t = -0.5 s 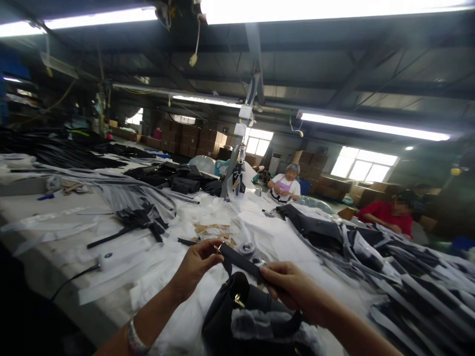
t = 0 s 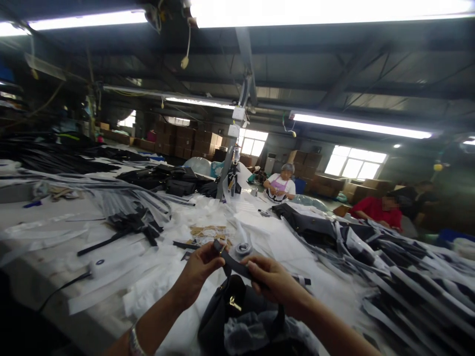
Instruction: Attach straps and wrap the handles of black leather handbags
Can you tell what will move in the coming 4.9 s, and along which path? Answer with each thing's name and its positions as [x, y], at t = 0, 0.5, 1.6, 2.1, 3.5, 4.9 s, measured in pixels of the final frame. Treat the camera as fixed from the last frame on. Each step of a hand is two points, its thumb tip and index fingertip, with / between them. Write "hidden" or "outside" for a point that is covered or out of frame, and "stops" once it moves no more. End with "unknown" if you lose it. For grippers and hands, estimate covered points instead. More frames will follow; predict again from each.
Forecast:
black leather handbag: [245, 324] [248, 331] outside outside [257, 347] [265, 348]
black leather strap with clear wrap: [271, 292] [245, 275] [279, 296] [277, 300] [275, 299] [273, 293]
left hand: [226, 260]/[226, 249] [246, 267]/[246, 256] [271, 300]/[269, 299] [267, 297]/[262, 294] [261, 296]/[257, 286] [251, 287]/[248, 271]
right hand: [246, 261]/[242, 268] [233, 265]/[232, 238] [326, 287]/[317, 280] [294, 291]/[278, 289] [284, 301]/[275, 288] [291, 293]/[303, 308]

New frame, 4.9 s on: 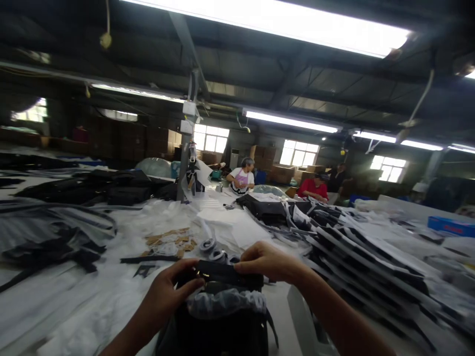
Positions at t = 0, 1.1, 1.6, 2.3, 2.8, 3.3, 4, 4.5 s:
black leather handbag: [219, 326] [238, 310] [237, 311] [207, 336] [208, 333] [221, 316] outside outside
black leather strap with clear wrap: [223, 275] [216, 275] [203, 270] [190, 260] [195, 261] [221, 245] [234, 254] [213, 309]
right hand: [235, 270]/[246, 279] [200, 292]/[206, 268] [203, 287]/[213, 273] [193, 261]/[194, 256] [200, 266]/[195, 258] [222, 242]/[222, 239] [255, 152]/[240, 155] [216, 293]/[223, 302]

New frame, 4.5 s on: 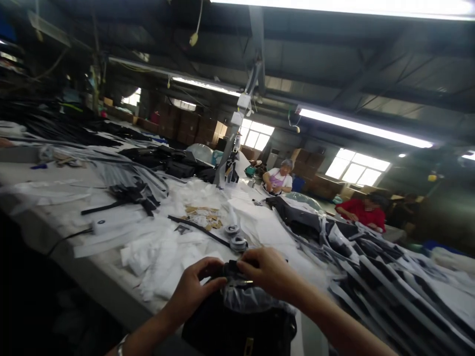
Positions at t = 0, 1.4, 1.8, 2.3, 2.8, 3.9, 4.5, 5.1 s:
black leather handbag: [241, 326] [228, 336] [233, 330] [238, 335] [249, 340] [243, 350] [244, 347] [242, 345]
black leather strap with clear wrap: [234, 277] [218, 279] [215, 271] [228, 266] [244, 272] [248, 284] [246, 285] [247, 269]
left hand: [226, 279]/[224, 266] [204, 281]/[207, 267] [147, 294]/[152, 283] [212, 261]/[220, 263] [245, 268]/[237, 280] [244, 282]/[239, 287] [243, 288]/[233, 283] [236, 265]/[240, 256]
right hand: [240, 265]/[243, 275] [216, 290]/[216, 272] [221, 284]/[220, 266] [229, 299]/[232, 246] [237, 298]/[244, 251] [241, 300]/[240, 276] [245, 301]/[244, 280] [252, 278]/[245, 300]

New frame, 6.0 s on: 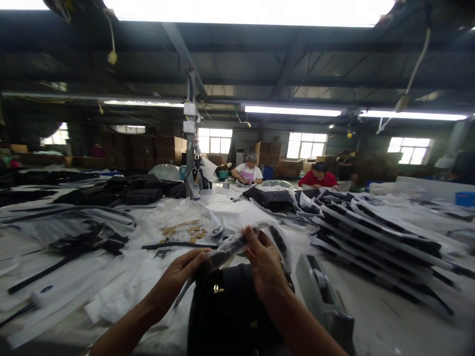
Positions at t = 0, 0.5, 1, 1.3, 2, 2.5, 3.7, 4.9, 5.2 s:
black leather handbag: [234, 311] [244, 304] [246, 307] [245, 306] [247, 313] [242, 313] [241, 300] [225, 301] [226, 302]
black leather strap with clear wrap: [236, 245] [245, 235] [241, 227] [251, 239] [238, 225] [246, 231] [246, 229] [236, 233] [239, 235]
left hand: [209, 253]/[218, 260] [216, 262]/[218, 249] [203, 239]/[206, 243] [200, 252]/[206, 253] [210, 231]/[220, 251] [208, 254]/[210, 267] [213, 291]/[212, 278] [202, 291]/[207, 283] [204, 289]/[208, 285]
right hand: [246, 227]/[246, 229] [280, 218]/[261, 223] [267, 238]/[263, 228] [283, 215]/[268, 225] [237, 210]/[254, 228] [256, 197]/[247, 215] [271, 254]/[269, 243] [210, 284]/[209, 280] [212, 285]/[211, 281]

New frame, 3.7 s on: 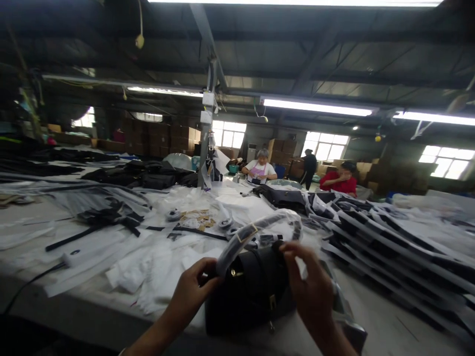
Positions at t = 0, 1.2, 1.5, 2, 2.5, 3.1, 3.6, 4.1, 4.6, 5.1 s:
black leather handbag: [251, 292] [234, 289] [235, 290] [236, 289] [239, 293] [240, 289] stops
black leather strap with clear wrap: [260, 223] [250, 226] [253, 229] [256, 229] [263, 238] [264, 227] [263, 228] [265, 230] [264, 231] [268, 236]
left hand: [222, 278]/[222, 266] [212, 277]/[217, 270] [214, 275]/[218, 272] [218, 275]/[221, 273] [218, 274]/[221, 271] [220, 269]/[223, 270] [221, 267]/[222, 266] [222, 269]/[221, 271] [221, 274]/[222, 274] [226, 277]/[223, 276]
right hand: [286, 252]/[285, 241] [221, 272]/[219, 267] [223, 273]/[221, 269] [225, 275]/[222, 272] [229, 276]/[228, 279] [227, 276]/[224, 273] [226, 273]/[223, 265] [226, 273]/[227, 269] [227, 274]/[227, 276] [228, 279]/[228, 281]

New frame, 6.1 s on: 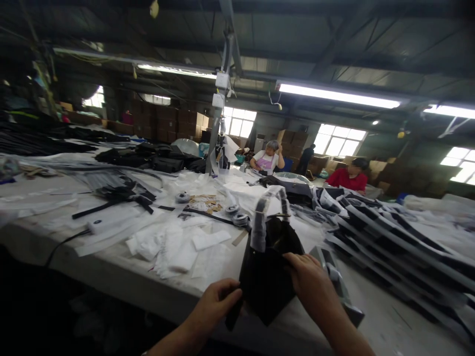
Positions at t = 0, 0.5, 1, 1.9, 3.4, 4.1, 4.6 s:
black leather handbag: [269, 269] [277, 279] [283, 272] [290, 274] [284, 276] [285, 272] [290, 268]
black leather strap with clear wrap: [265, 200] [295, 219] [297, 220] [292, 217] [298, 228] [292, 224] [289, 219]
short translucent protective sleeve: hidden hidden [231, 320] [226, 299] [205, 343] [237, 326] [245, 306]
left hand: [244, 289]/[246, 294] [251, 299]/[257, 272] [235, 298]/[236, 308] [234, 285]/[227, 286] [216, 336]/[211, 340] [251, 292]/[252, 298] [257, 270]/[258, 272]
right hand: [292, 266]/[281, 259] [298, 290]/[293, 274] [253, 297]/[245, 311] [254, 301]/[243, 299] [248, 296]/[243, 291] [265, 292]/[255, 310] [260, 279]/[254, 288]

